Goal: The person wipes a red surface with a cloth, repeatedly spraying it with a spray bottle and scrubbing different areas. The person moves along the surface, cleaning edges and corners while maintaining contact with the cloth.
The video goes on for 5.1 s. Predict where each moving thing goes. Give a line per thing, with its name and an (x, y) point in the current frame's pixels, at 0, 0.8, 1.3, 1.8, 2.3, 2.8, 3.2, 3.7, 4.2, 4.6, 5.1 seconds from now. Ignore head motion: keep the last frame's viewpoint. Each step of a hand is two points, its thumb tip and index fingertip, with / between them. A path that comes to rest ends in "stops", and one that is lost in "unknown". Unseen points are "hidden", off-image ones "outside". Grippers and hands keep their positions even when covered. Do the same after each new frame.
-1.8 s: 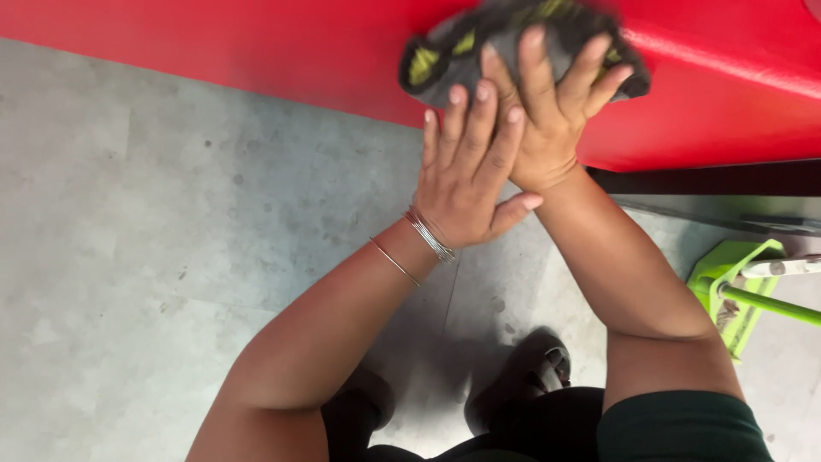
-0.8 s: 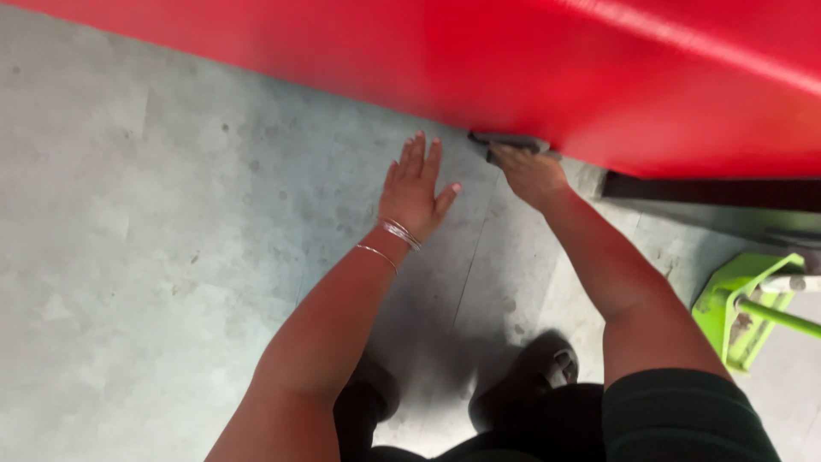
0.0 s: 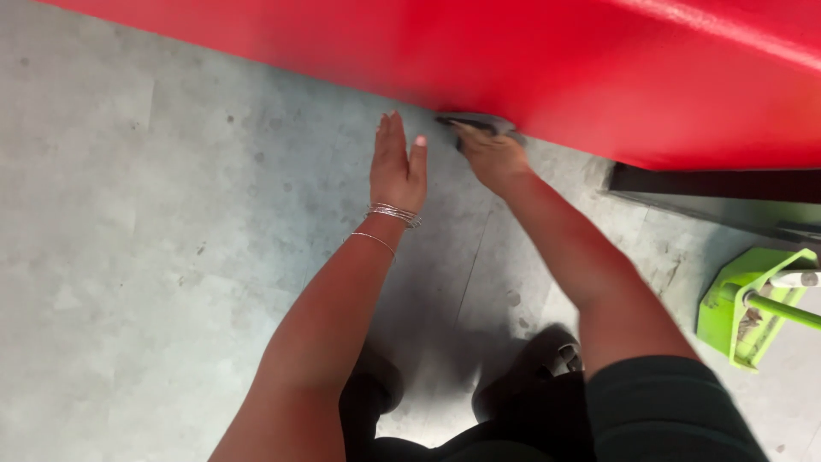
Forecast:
grey and yellow cloth: (477, 128) (458, 134) (451, 133) (517, 17) outside (446, 67) (439, 5) (397, 10) (434, 43) outside (436, 90)
left hand: (419, 141)/(390, 115) (446, 136)/(438, 122) (448, 153)/(444, 132) (587, 96)/(531, 25) (550, 25)/outside (516, 68)/(426, 42) (542, 35)/outside (507, 3)/outside (506, 44)/(451, 20) outside (470, 76)/(402, 77)
right hand: (470, 154)/(454, 137) (496, 154)/(496, 116) (495, 187)/(473, 144) (683, 7)/outside outside outside (554, 25)/outside outside (534, 3)/outside (522, 2)/outside (512, 7)/outside

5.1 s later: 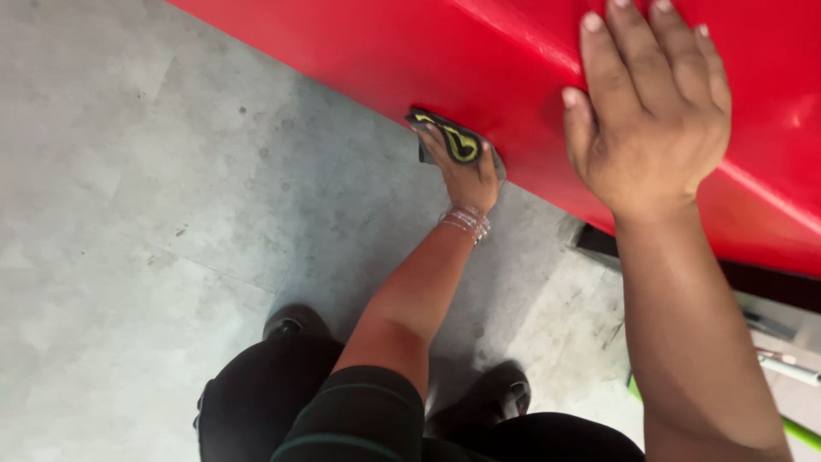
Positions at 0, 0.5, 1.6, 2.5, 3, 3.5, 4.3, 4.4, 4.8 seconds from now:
grey and yellow cloth: (452, 141) (489, 100) (440, 92) (450, 157) (417, 45) (419, 136) (356, 88) (363, 119) (441, 146)
left hand: (487, 138)/(422, 121) (565, 116)/(499, 80) (470, 82)/(422, 79) (425, 134)/(451, 117) (515, 90)/(476, 34) (451, 132)/(450, 127) (403, 93)/(353, 82) (383, 109)/(378, 109) (411, 111)/(440, 88)
right hand: (586, 94)/(597, 35) (598, 97)/(599, 38) (603, 95)/(614, 36) (565, 96)/(615, 38) (580, 112)/(621, 52) (517, 104)/(516, 42) (502, 107)/(499, 57) (498, 111)/(491, 56) (644, 243)/(748, 192)

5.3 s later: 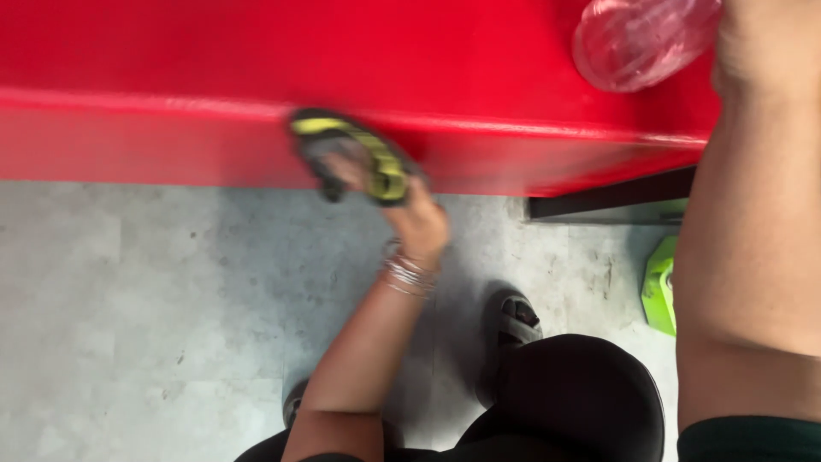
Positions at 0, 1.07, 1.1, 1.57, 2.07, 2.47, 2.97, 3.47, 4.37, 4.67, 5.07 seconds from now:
grey and yellow cloth: (355, 157) (131, 204) (131, 203) (150, 199) (166, 127) (220, 154) (184, 119) (194, 115) (156, 166) (215, 173) (201, 136)
clear pink spray bottle: (645, 38) (323, 215) (328, 219) (392, 220) (398, 199) (404, 118) (254, 109) outside stops
left hand: (416, 176)/(375, 148) (114, 237)/(137, 190) (114, 236)/(138, 189) (135, 226)/(164, 193) (251, 121)/(153, 110) (279, 134)/(204, 148) (256, 103)/(168, 98) (265, 96)/(180, 97) (216, 139)/(129, 159) (239, 152)/(194, 174) (276, 127)/(180, 109)
right hand: (679, 2)/outside (282, 232)/(255, 191) (289, 236)/(259, 193) (352, 228)/(333, 193) (367, 218)/(307, 135) (359, 117)/(319, 5) unknown

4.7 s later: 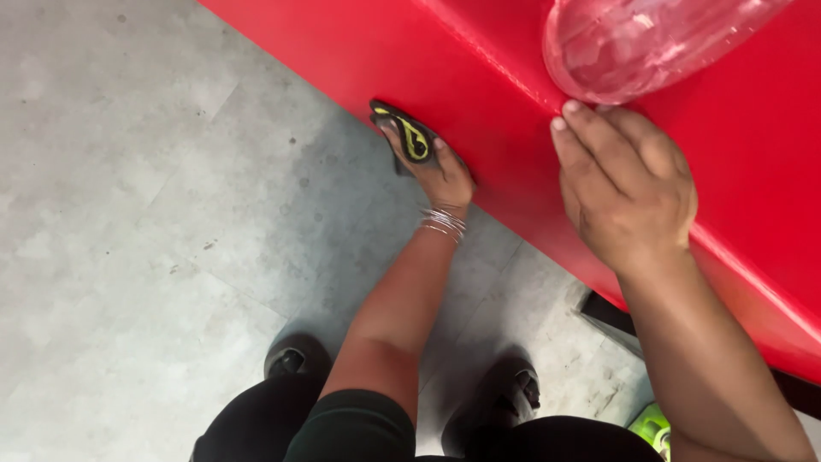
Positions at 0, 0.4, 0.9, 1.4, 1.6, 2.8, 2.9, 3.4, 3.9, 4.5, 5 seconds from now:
grey and yellow cloth: (408, 137) (482, 121) (401, 115) (480, 121) (459, 111) (378, 119) (383, 135) (467, 107) (401, 135) (471, 125) (419, 148)
left hand: (445, 139)/(387, 125) (543, 159)/(494, 94) (445, 126)/(380, 98) (546, 154)/(502, 101) (528, 140)/(462, 83) (399, 126)/(357, 99) (397, 131)/(359, 109) (530, 158)/(505, 100) (416, 127)/(370, 113) (535, 160)/(510, 110) (456, 150)/(406, 131)
right hand: (566, 136)/(555, 121) (563, 134)/(551, 114) (550, 130)/(538, 106) (564, 128)/(547, 105) (565, 140)/(551, 115) (588, 151)/(565, 116) (589, 147)/(564, 108) (579, 152)/(551, 114) (578, 130)/(552, 93) (531, 137)/(527, 111) (533, 148)/(524, 113)

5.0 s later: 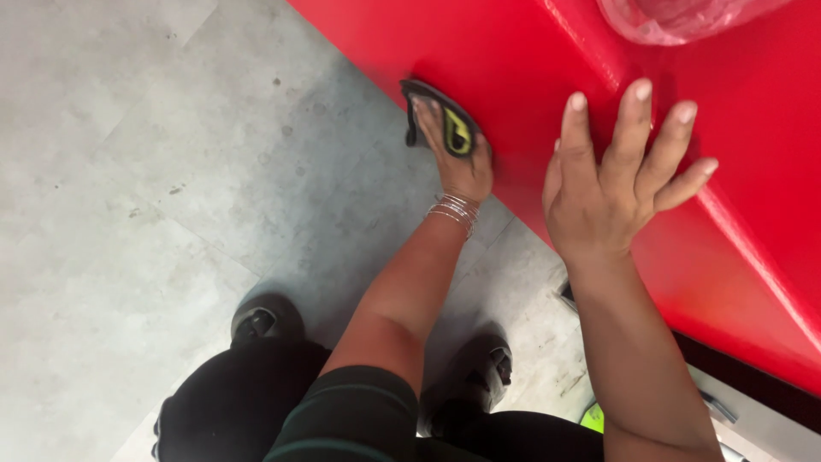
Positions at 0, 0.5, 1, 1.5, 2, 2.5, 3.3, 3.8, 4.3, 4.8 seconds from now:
grey and yellow cloth: (440, 122) (493, 137) (470, 142) (482, 178) (407, 106) (513, 176) (507, 172) (481, 168) (483, 169) (393, 98)
left hand: (480, 132)/(430, 101) (523, 149)/(480, 120) (530, 167)/(468, 127) (485, 165)/(455, 161) (440, 114)/(392, 96) (522, 156)/(484, 163) (509, 160)/(471, 154) (486, 151)/(455, 141) (520, 165)/(472, 153) (416, 109)/(379, 89)
right hand: (580, 144)/(580, 105) (577, 121)/(575, 97) (595, 130)/(586, 120) (611, 118)/(595, 82) (620, 120)/(610, 92) (629, 104)/(622, 73) (630, 108)/(632, 70) (616, 105)/(625, 62) (617, 120)/(628, 86) (650, 165)/(667, 130)

